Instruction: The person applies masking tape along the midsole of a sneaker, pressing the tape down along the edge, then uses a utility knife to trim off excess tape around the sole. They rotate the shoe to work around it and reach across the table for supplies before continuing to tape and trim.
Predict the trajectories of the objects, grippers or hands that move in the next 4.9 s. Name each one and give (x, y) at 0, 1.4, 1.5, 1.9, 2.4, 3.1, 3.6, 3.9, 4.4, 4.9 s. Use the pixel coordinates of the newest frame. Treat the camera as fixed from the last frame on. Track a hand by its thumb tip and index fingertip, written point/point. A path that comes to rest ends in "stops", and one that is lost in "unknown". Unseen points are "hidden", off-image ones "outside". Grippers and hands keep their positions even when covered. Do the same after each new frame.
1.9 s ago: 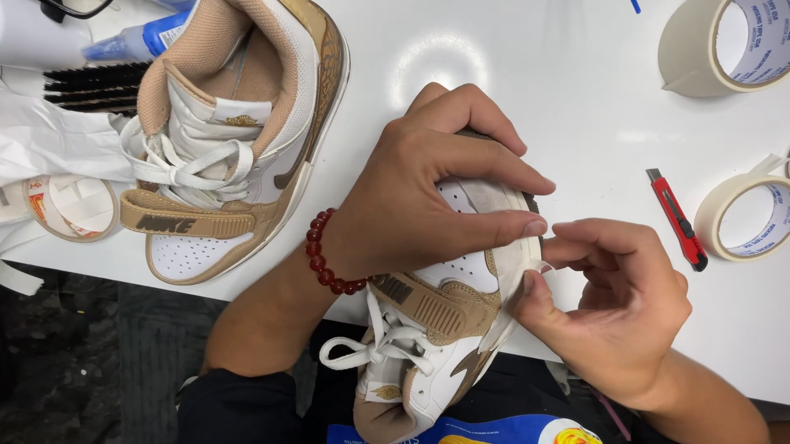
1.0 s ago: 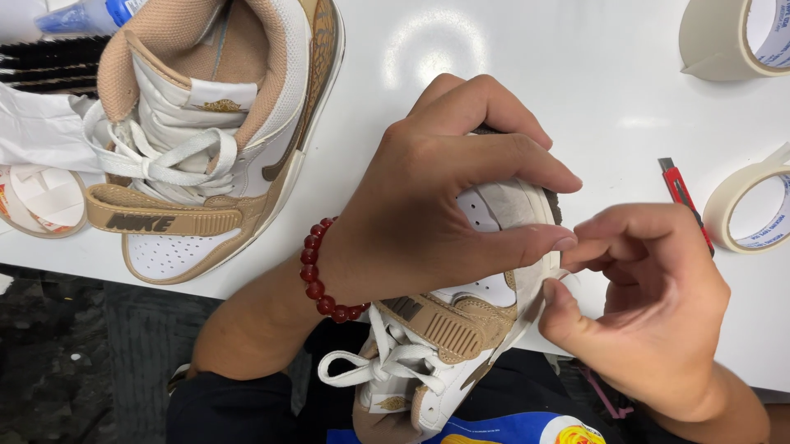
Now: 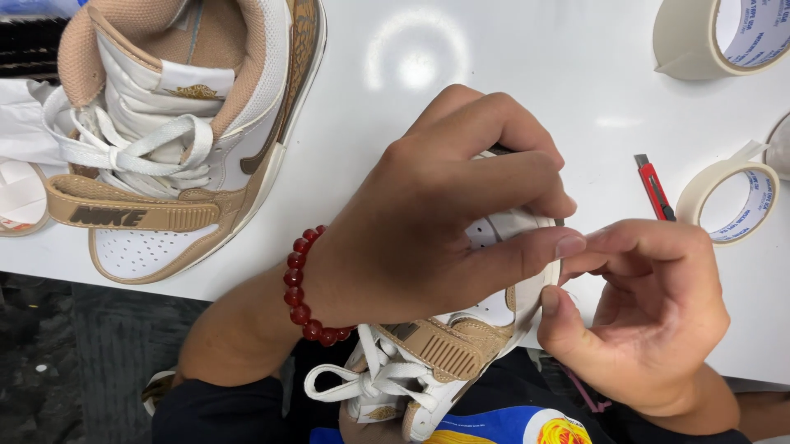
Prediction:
white and tan sneaker with masking tape: (451, 321) (450, 351) (452, 355) (458, 383) (438, 365) (426, 349) (423, 368) (407, 344) (410, 323) (406, 326)
left hand: (567, 249)/(540, 224) (537, 215)/(557, 202) (529, 218)/(566, 198) (513, 267)/(546, 226) (505, 261)/(538, 232) (384, 173)/(418, 157) (344, 208)/(366, 175) (321, 178)/(340, 160) (343, 169)/(339, 162) (327, 158)/(339, 149)
right hand: (548, 295)/(609, 245) (557, 282)/(660, 194) (559, 273)/(666, 184) (572, 281)/(693, 205) (562, 274)/(619, 197) outside (564, 306)/(596, 285) (487, 273)/(519, 246) (494, 274)/(564, 207) (502, 273)/(591, 213)

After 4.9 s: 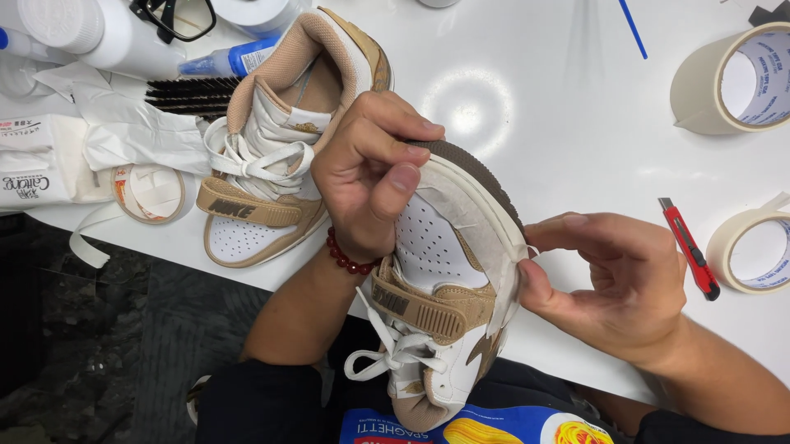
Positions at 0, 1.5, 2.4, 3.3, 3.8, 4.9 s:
white and tan sneaker with masking tape: (447, 294) (465, 309) (452, 306) (450, 291) (452, 287) (451, 273)
red utility knife: (689, 249) (692, 234) (624, 341) (587, 333) (577, 337) (573, 319)
left hand: (407, 165)/(413, 162) (461, 198)/(454, 171) (464, 209)/(459, 174) (472, 203)/(461, 177) (475, 204)/(463, 177) (477, 199)/(467, 162)
right hand: (523, 270)/(590, 220) (679, 238)/(697, 237) (588, 297)/(591, 276) (538, 286)/(559, 274) (527, 290)/(548, 276) (528, 291)/(547, 268)

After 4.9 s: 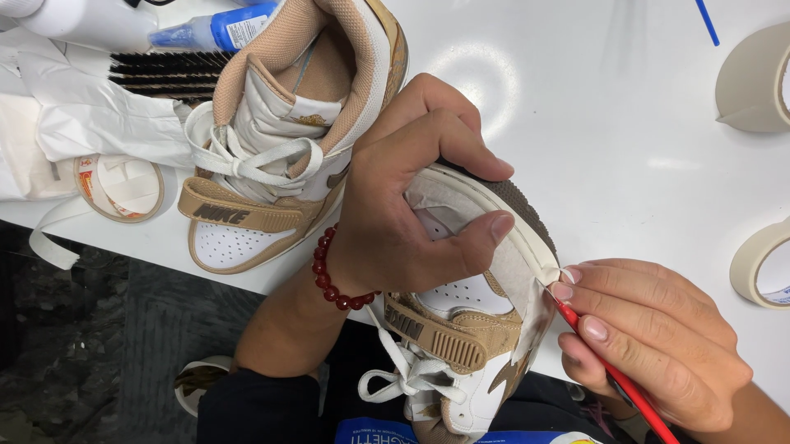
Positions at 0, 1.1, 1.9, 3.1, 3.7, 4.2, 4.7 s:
white and tan sneaker with masking tape: (469, 311) (476, 309) (478, 308) (485, 310) (494, 311) (498, 311) (499, 325)
red utility knife: (611, 370) (597, 370) (608, 370) (621, 360) (636, 364) (651, 367) (746, 367)
right hand: (553, 324)/(579, 302) (544, 326)/(570, 319) (557, 340)/(579, 321) (563, 341)/(587, 319) (573, 342)/(596, 322) (582, 352)/(602, 324) (638, 372)/(661, 325)

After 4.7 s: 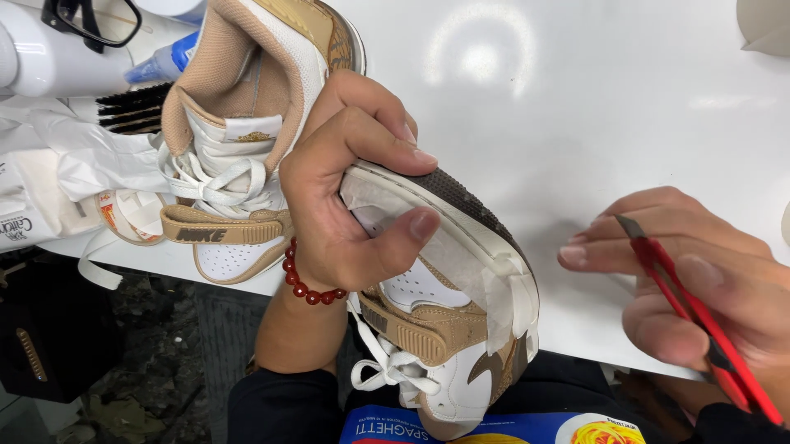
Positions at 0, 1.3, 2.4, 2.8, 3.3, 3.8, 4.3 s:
white and tan sneaker with masking tape: (442, 302) (429, 357) (422, 403) (407, 392) (385, 405) (380, 399) (421, 294)
red utility knife: (701, 321) (731, 278) (653, 144) (673, 139) (668, 122) (586, 236) (514, 225)
small scrap of masking tape: hidden (565, 236) (590, 116) (568, 89) (539, 54) stops
left hand: (430, 211)/(420, 168) (415, 246)/(408, 195) (381, 294)/(371, 246) (400, 322)/(389, 259) (402, 363)/(373, 303) (406, 357)/(369, 298) (429, 227)/(402, 151)
right hand: (599, 338)/(611, 287) (603, 232)/(649, 206) (617, 111)/(635, 97) (602, 106)/(636, 102) (616, 85)/(652, 90) (532, 192)/(555, 179) (451, 254)/(479, 160)

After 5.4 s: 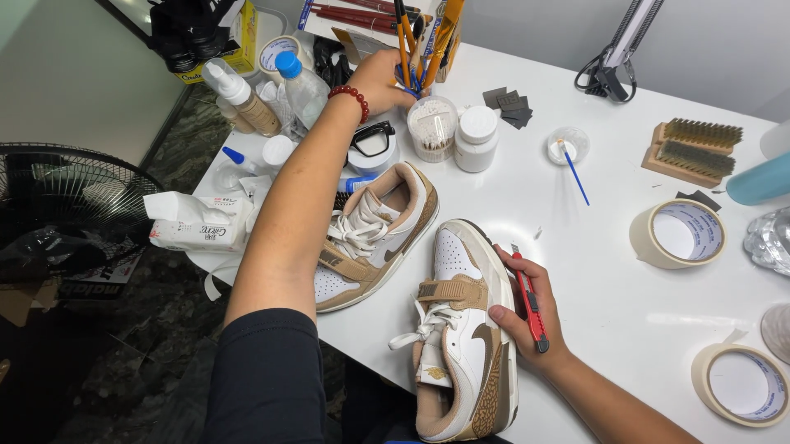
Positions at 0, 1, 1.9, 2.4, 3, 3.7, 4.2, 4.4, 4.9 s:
white and tan sneaker with masking tape: (467, 331) (467, 334) (465, 307) (466, 297) (465, 318) (469, 305) (467, 307) (466, 312) (461, 311)
red utility knife: (530, 300) (535, 323) (521, 295) (521, 290) (527, 290) (533, 282) (530, 279) stops
clear cup of orange and blue brushes: (416, 72) outside outside outside outside stops
pack of artist paintbrushes: (364, 17) (364, 17) (364, 17) (364, 17) (386, 2) outside (475, 7) (532, 32) (495, 10)
left hand: (417, 104)/(417, 76) (785, 407)/outside outside outside outside outside unknown
right hand: (492, 310)/(507, 263) (492, 303)/(503, 261) (483, 311)/(501, 268) (489, 303)/(505, 267) (490, 298)/(506, 250) (494, 290)/(509, 244) stops

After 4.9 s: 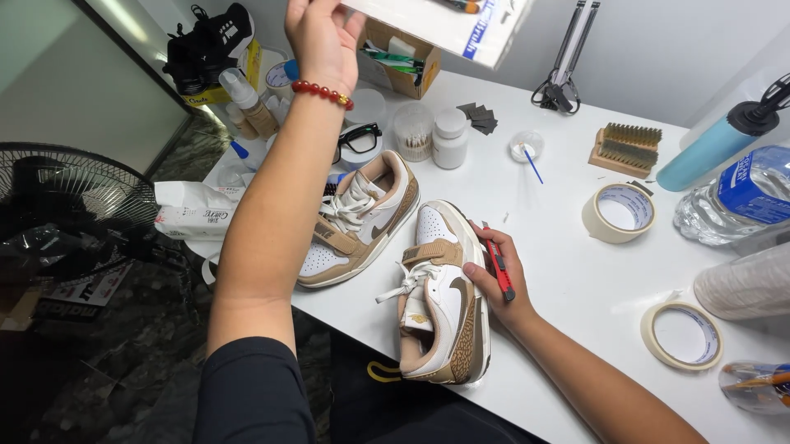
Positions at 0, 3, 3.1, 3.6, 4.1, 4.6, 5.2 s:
white and tan sneaker with masking tape: (442, 294) (439, 355) (441, 340) (431, 318) (426, 311) (425, 292) (427, 272)
red utility knife: (499, 263) (500, 309) (500, 303) (501, 309) (502, 319) (507, 301) (503, 274)
right hand: (468, 267)/(477, 233) (473, 299)/(476, 274) (470, 302)/(476, 271) (461, 312)/(483, 274) (455, 333)/(487, 283) (463, 323)/(490, 269) (462, 285)/(488, 245)

